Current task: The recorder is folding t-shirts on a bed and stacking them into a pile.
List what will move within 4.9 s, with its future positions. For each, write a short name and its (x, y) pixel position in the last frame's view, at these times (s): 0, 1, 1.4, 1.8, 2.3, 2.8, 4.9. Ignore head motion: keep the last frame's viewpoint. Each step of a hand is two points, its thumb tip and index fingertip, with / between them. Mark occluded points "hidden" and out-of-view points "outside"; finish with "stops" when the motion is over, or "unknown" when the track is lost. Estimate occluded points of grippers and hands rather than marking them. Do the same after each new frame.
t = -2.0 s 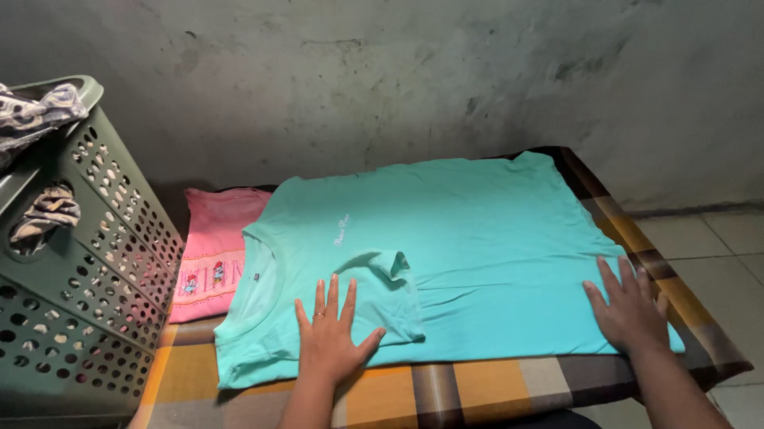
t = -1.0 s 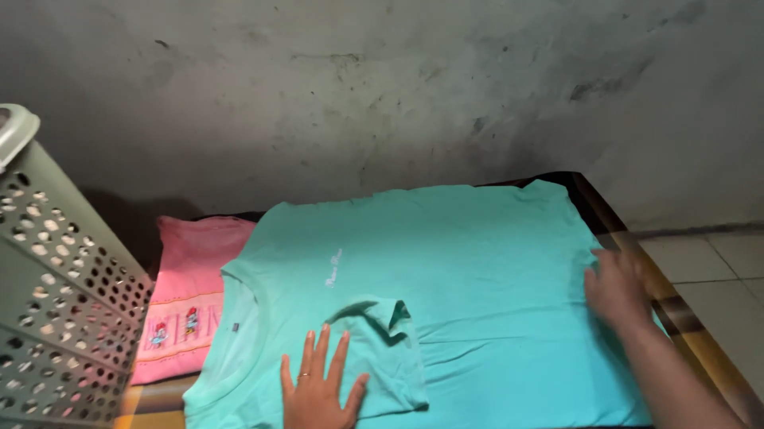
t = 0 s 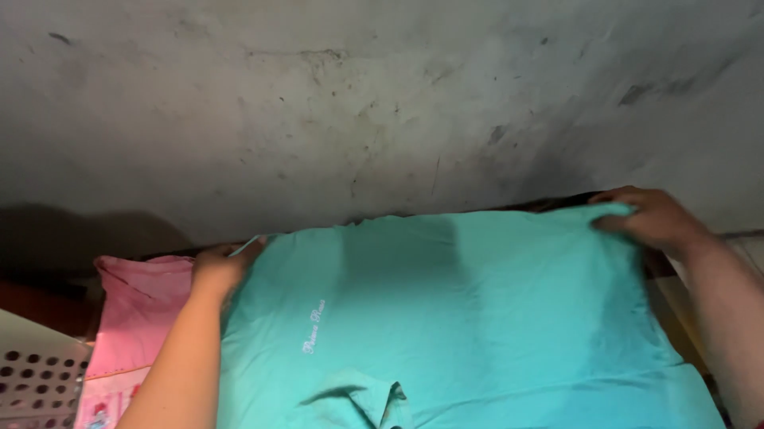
turquoise t-shirt: (442, 334) outside (474, 424) (466, 418) (471, 422) (455, 428) (462, 428)
left hand: (266, 246)/(249, 245) (194, 394)/(208, 378) outside/(206, 416) outside/(208, 420) (198, 346)/(182, 363) (211, 363)/(178, 353) (370, 400)/(329, 350)
right hand: (592, 226)/(592, 205) outside/(742, 344) (756, 377)/(756, 377) (725, 393)/(731, 378) (676, 318)/(706, 333) (652, 345)/(675, 333) (689, 337)/(714, 324)

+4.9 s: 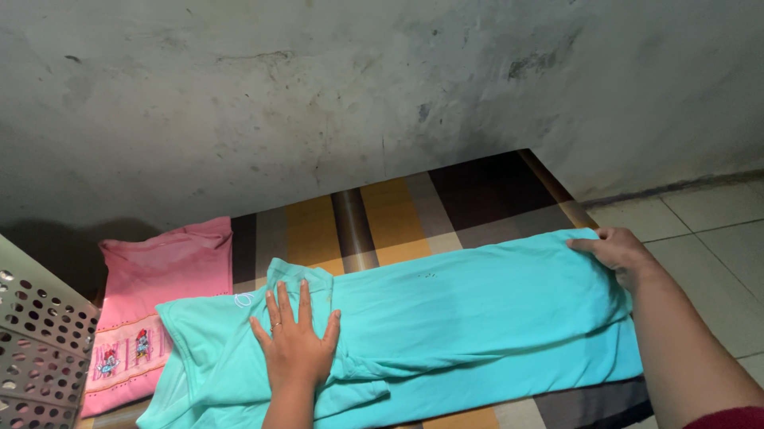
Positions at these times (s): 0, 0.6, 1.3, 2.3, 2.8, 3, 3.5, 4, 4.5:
turquoise t-shirt: (412, 334) (406, 334) (405, 330) (407, 335) (407, 335) (407, 335) (407, 335) (407, 343) (401, 349)
left hand: (336, 314)/(300, 282) (336, 315)/(302, 281) (338, 310)/(302, 277) (338, 312)/(301, 279) (342, 309)/(304, 277) (339, 309)/(301, 277) (248, 324)/(212, 312) (245, 332)/(237, 342) (207, 378)/(191, 396)
right hand: (568, 245)/(588, 235) (465, 289)/(462, 258) (617, 284)/(637, 282) (523, 286)/(523, 250) (409, 305)/(417, 267) (382, 326)/(389, 283) (375, 335)/(382, 292) (340, 331)/(350, 322) (329, 329)/(337, 331)

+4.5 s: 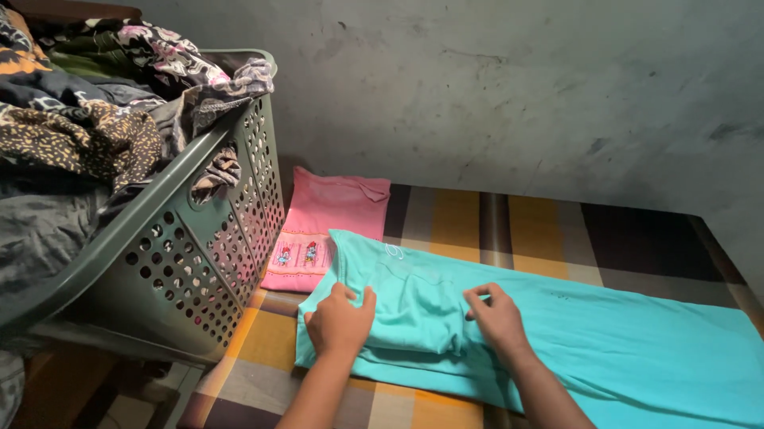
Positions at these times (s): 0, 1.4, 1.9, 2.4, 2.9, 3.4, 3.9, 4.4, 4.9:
left hand: (371, 293)/(352, 303) (381, 272)/(364, 278) (384, 274)/(370, 267) (381, 271)/(369, 269) (379, 270)/(376, 270) (367, 270)/(362, 267) (366, 268)/(361, 264) (377, 256)/(372, 258) (436, 305)/(426, 270)
right hand: (469, 295)/(470, 301) (457, 290)/(463, 274) (465, 304)/(458, 300) (461, 303)/(459, 288) (462, 303)/(458, 286) stops

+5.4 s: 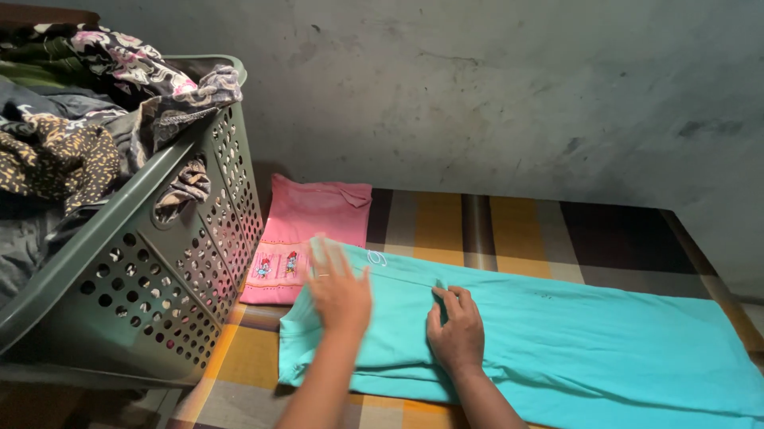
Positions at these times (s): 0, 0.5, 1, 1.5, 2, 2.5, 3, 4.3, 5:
turquoise t-shirt: (504, 340) (504, 340) (504, 340) (504, 340) (504, 340) (491, 343) (468, 333) (405, 328) (403, 325)
left hand: (374, 272)/(340, 246) (441, 327)/(425, 283) (411, 312)/(359, 280) (473, 326)/(440, 278) (475, 335)/(448, 282) (478, 338)/(446, 283) (428, 289)/(429, 273) (329, 301)/(307, 284) (328, 278)/(309, 276)
right hand: (435, 308)/(436, 292) (435, 318)/(457, 284) (501, 332)/(534, 303) (506, 327)/(545, 298) (587, 332)/(609, 301) (700, 357)/(757, 369) (570, 301)/(581, 274) (458, 327)/(471, 297) (456, 321)/(469, 291)

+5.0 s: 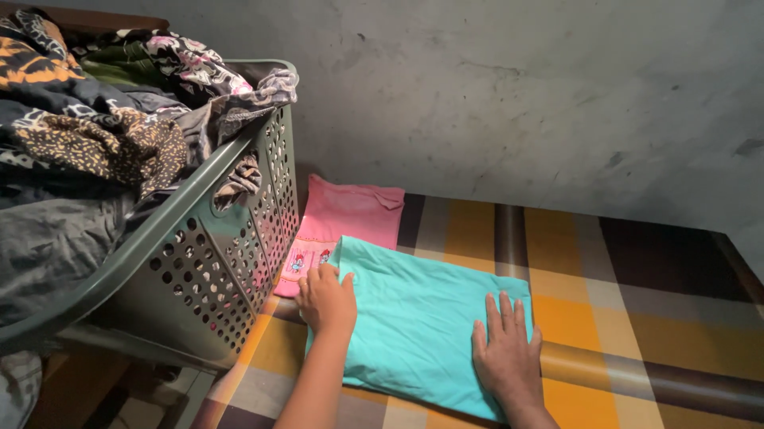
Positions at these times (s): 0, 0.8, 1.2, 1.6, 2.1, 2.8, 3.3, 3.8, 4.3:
left hand: (351, 276)/(332, 274) (336, 275)/(323, 279) (331, 302)/(313, 308) (329, 315)/(312, 313) (476, 320)/(478, 288) (351, 259)/(335, 236) (349, 243)/(335, 243) (383, 265)/(361, 245) (388, 309)/(370, 271)
right hand: (478, 326)/(493, 296) (485, 314)/(504, 286) (485, 318)/(503, 291) (485, 318)/(504, 291) (488, 317)/(501, 289) (489, 314)/(505, 287) (519, 284)/(524, 282) (520, 287)/(531, 276) (461, 331)/(471, 298)

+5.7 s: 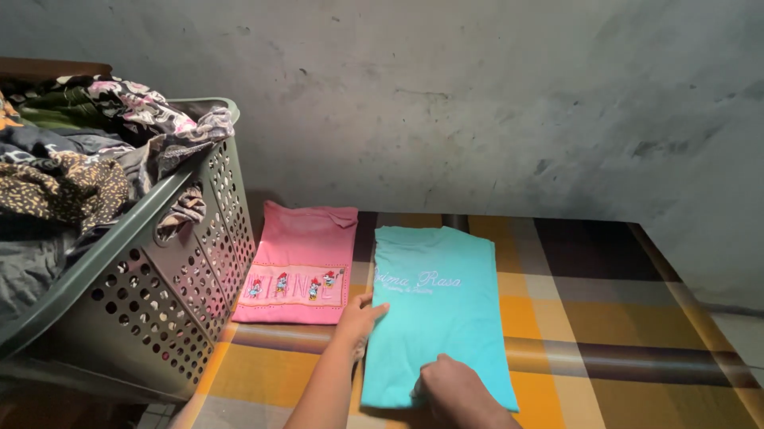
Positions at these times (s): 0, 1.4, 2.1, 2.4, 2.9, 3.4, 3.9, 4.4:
left hand: (385, 303)/(380, 298) (378, 304)/(376, 300) (379, 309)/(377, 293) (378, 309)/(377, 292) (379, 317)/(379, 297) (442, 367)/(423, 329) (372, 333)/(357, 325) (372, 295)/(366, 306)
right hand: (438, 395)/(420, 394) (430, 278)/(430, 256) (390, 280)/(391, 253) (467, 273)/(477, 251) (455, 339)/(472, 306) (434, 366)/(438, 332) (444, 367)/(459, 331) (445, 366)/(459, 329)

